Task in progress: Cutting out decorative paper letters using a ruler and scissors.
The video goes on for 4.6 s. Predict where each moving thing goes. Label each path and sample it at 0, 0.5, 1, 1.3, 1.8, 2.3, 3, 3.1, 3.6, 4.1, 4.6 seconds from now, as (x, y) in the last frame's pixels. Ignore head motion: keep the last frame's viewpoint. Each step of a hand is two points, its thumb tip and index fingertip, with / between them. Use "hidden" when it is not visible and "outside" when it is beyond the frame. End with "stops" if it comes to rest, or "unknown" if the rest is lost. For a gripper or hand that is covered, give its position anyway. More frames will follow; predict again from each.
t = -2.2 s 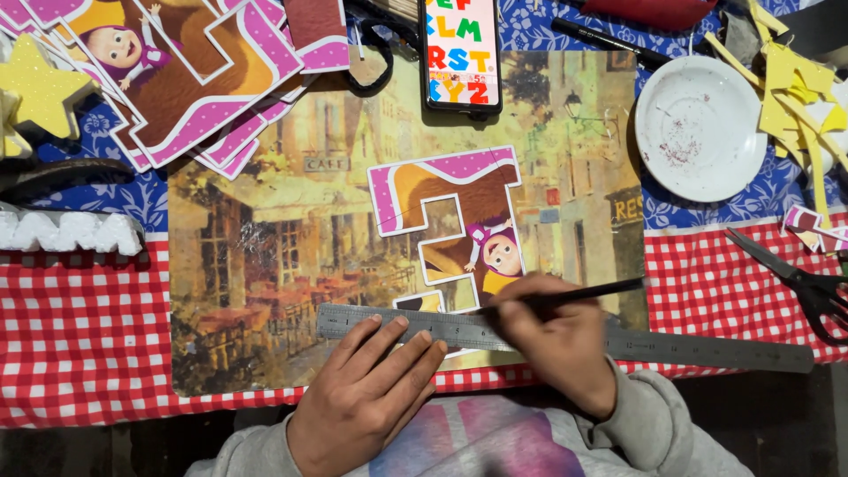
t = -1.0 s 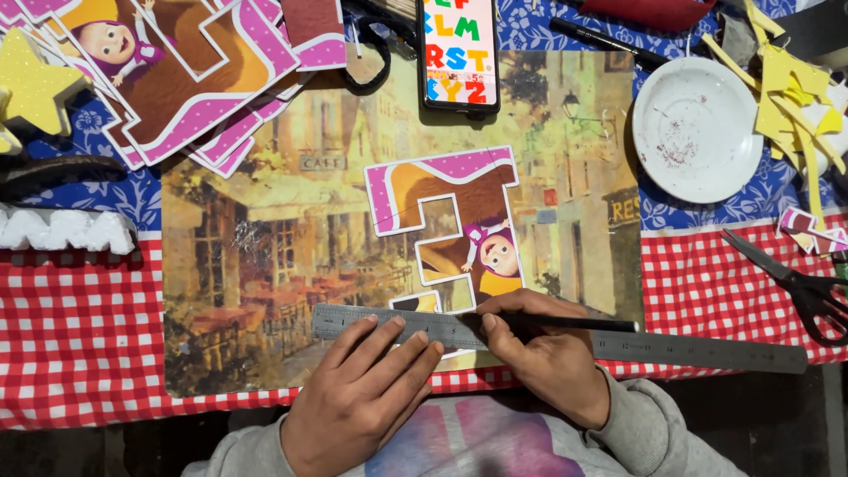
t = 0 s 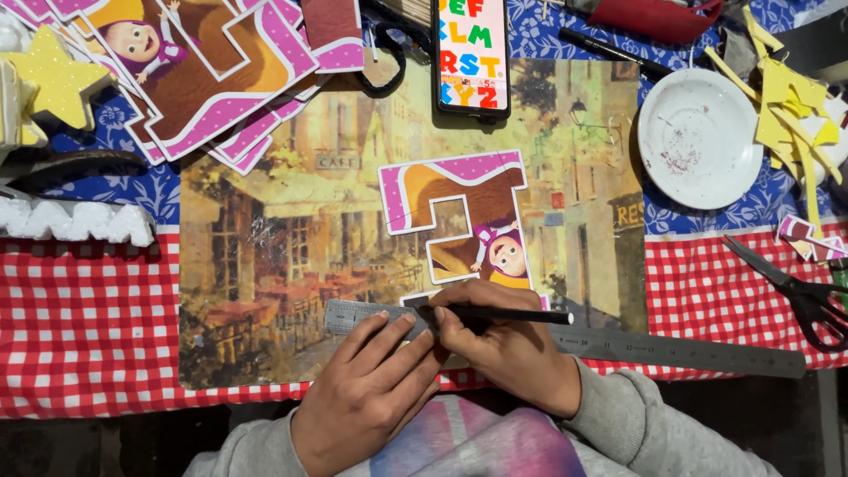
steel ruler: (566, 339) (566, 339) (572, 359) (575, 360) (579, 360) (577, 355) (582, 356) (582, 356) (584, 335) (627, 299) (629, 292)
black pen: (493, 313) (576, 309) (660, 400) (658, 404) (661, 402) (655, 393) (666, 396) (671, 401) (707, 392) (725, 379) (724, 377)
left hand: (434, 387)/(437, 354) (435, 387)/(443, 347) (438, 399)/(447, 370) (448, 407)/(448, 375) (449, 399)/(450, 374) (458, 410)/(439, 328) (459, 405)/(437, 326) (459, 405)/(437, 326) (442, 412)/(413, 375) (454, 402)/(441, 365) (457, 387)/(448, 337)
right hand: (441, 317)/(437, 302) (514, 299)/(503, 287) (604, 372)/(622, 344) (600, 379)/(619, 350) (600, 375)/(618, 345) (607, 386)/(611, 340) (624, 376)/(632, 348) (627, 373)/(638, 348) (652, 374)/(678, 341) (673, 351)/(707, 322) (673, 347)/(709, 320)

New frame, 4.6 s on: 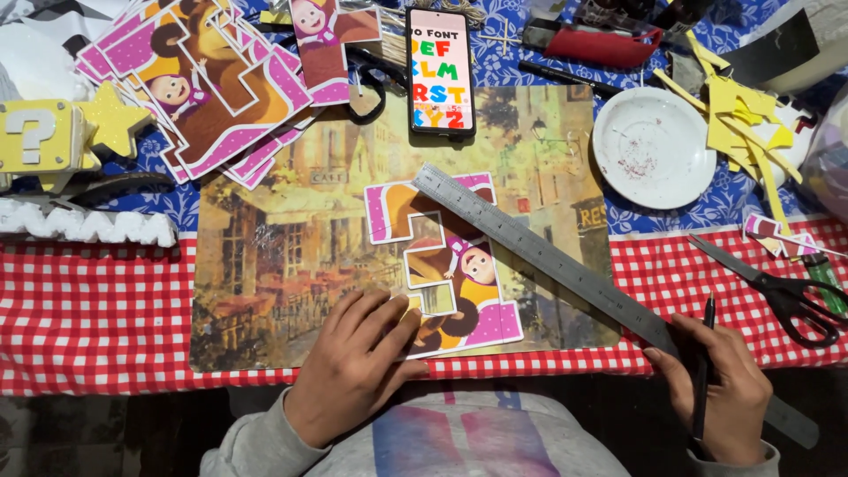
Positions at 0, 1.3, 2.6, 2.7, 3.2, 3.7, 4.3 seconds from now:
pink cartoon paper letter E: (468, 260) (360, 311) (446, 260) (426, 250) (405, 221) (403, 212) (399, 213)
steel ruler: (610, 299) (571, 284) (603, 296) stops
black pen: (702, 371) (658, 322) (624, 261) (626, 238) (597, 254) stops
black-handled scissors: (763, 284) (763, 284) (763, 284) (763, 284) (763, 284) (763, 284) (745, 272)
white cigarette: hidden hidden hidden hidden hidden (635, 220) (614, 212)
left hand: (424, 368)/(414, 318) (296, 279)/(278, 255) (456, 234)/(470, 221) (442, 223)/(454, 218) (416, 177)/(418, 178) (416, 169)/(408, 182) (409, 166)/(409, 172)
right hand: (654, 349)/(683, 317) (609, 324)/(621, 285) (609, 246)/(609, 218) (631, 252)/(637, 238) (709, 358)/(698, 336) (679, 233)/(676, 228) (711, 257)/(737, 249)

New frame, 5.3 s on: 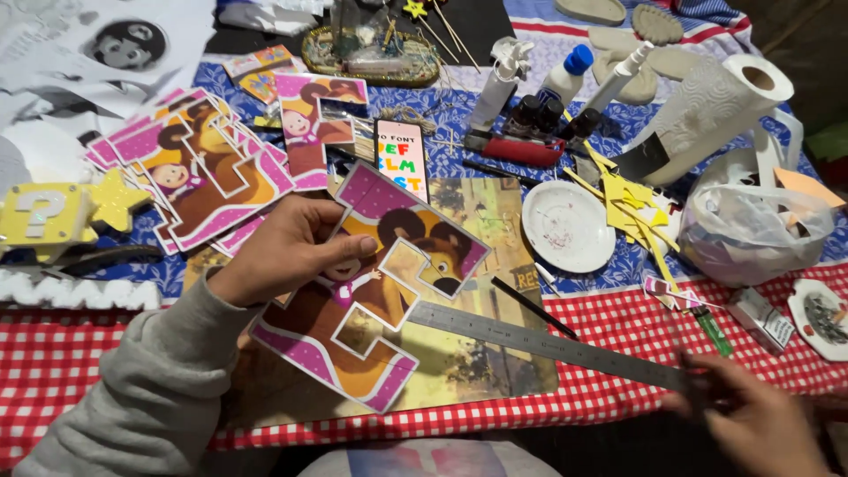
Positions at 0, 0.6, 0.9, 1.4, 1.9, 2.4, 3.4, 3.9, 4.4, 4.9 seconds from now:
pink cartoon paper letter E: (355, 281) (353, 306) (353, 310) (354, 312) stops
black-handled scissors: (696, 391) (486, 385) (470, 369) (468, 367) (466, 368) (465, 369) (466, 369) (468, 375) stops
left hand: (369, 245)/(360, 256) (365, 272)/(350, 286) (370, 275)/(346, 291) (373, 277)/(347, 291) (374, 281)/(342, 292) (373, 280)/(347, 294) (372, 280)/(342, 293) (371, 280)/(338, 293) (371, 281)/(342, 293) (374, 286)/(344, 297)
right hand: (680, 408)/(682, 366) (487, 433)/(471, 401) (482, 417)/(456, 388) (479, 414)/(453, 387) (476, 415)/(453, 387) (474, 416)/(454, 392) (473, 416)/(455, 396) (471, 424)/(461, 404) (472, 422)/(461, 402) (469, 425)/(463, 408)

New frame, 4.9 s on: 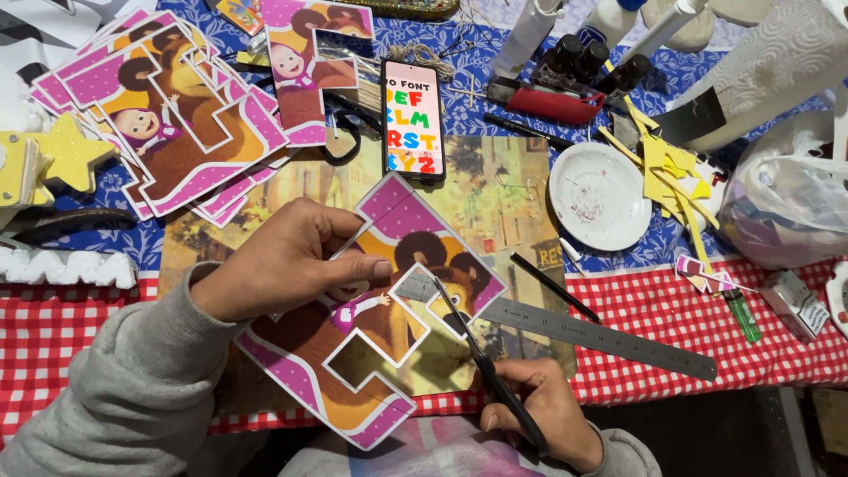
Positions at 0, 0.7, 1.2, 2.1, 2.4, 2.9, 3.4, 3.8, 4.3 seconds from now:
pink cartoon paper letter E: (359, 306) (360, 308) (361, 309) (359, 324) (356, 327) (358, 327) (354, 330) stops
left hand: (384, 269)/(347, 280) (386, 269)/(353, 282) (387, 271)/(357, 284) (386, 281)/(365, 295) (389, 288)/(361, 301) (391, 288)/(359, 299) (390, 292)/(342, 300) (390, 299)/(344, 303) (392, 301)/(366, 310)
right hand: (485, 419)/(475, 394) (485, 420)/(475, 395) (482, 423)/(478, 401) (503, 425)/(491, 406) (506, 425)/(494, 404) (504, 428)/(494, 407) (508, 428)/(499, 410) (507, 426)/(497, 407) (500, 431)/(495, 410)

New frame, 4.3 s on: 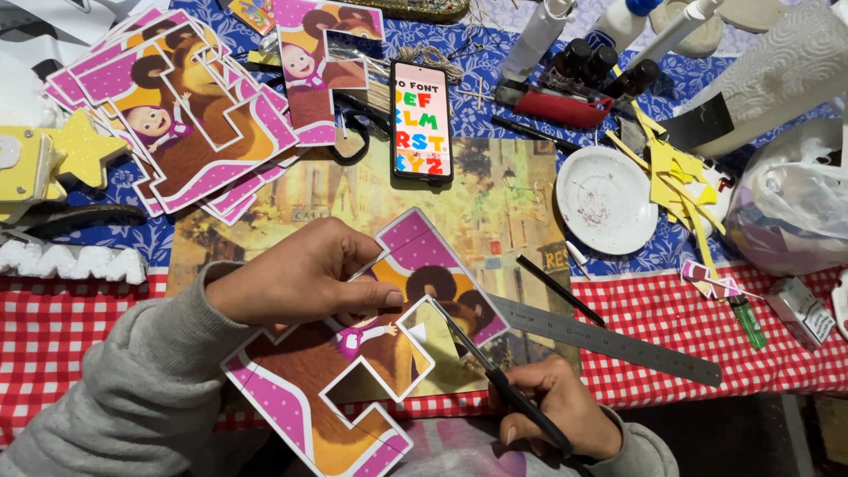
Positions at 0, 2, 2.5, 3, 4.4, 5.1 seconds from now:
pink cartoon paper letter E: (362, 337) (462, 325) (461, 321) (442, 306) (459, 267) (445, 248)
black-handled scissors: (494, 375) hidden hidden hidden (569, 305) (585, 316)
left hand: (398, 302)/(371, 311) (446, 285)/(455, 291) (446, 284)/(453, 294) (431, 273)/(440, 282) (439, 315)/(455, 285) (400, 285)/(416, 258)

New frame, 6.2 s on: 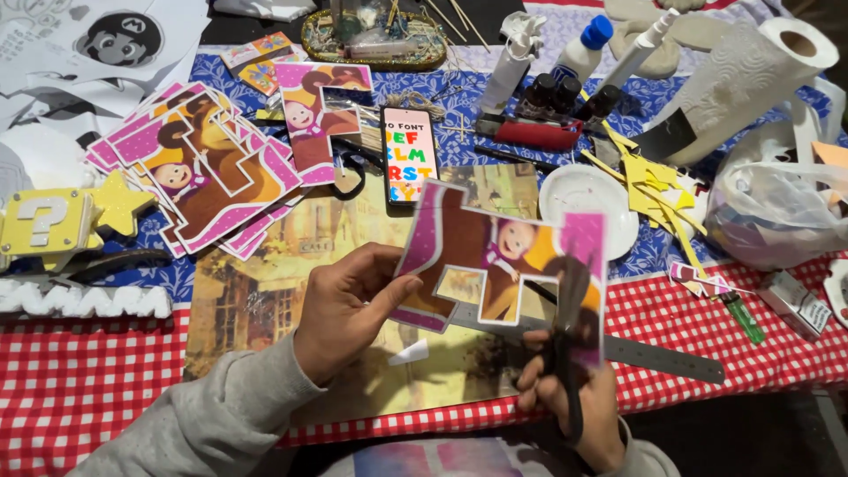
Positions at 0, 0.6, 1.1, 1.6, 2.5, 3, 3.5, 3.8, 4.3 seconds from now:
pink cartoon paper letter E: (501, 258) (442, 205) (438, 217) (435, 214) (436, 215) stops
black-handled scissors: (562, 344) (479, 383) (460, 372) stops
left hand: (413, 284)/(417, 264) (384, 259)/(378, 248) (390, 270)/(385, 261) stops
right hand: (546, 371)/(541, 337) (482, 451)/(465, 399) (455, 425)/(448, 392) (459, 424)/(446, 393) (458, 418)/(445, 395) stops

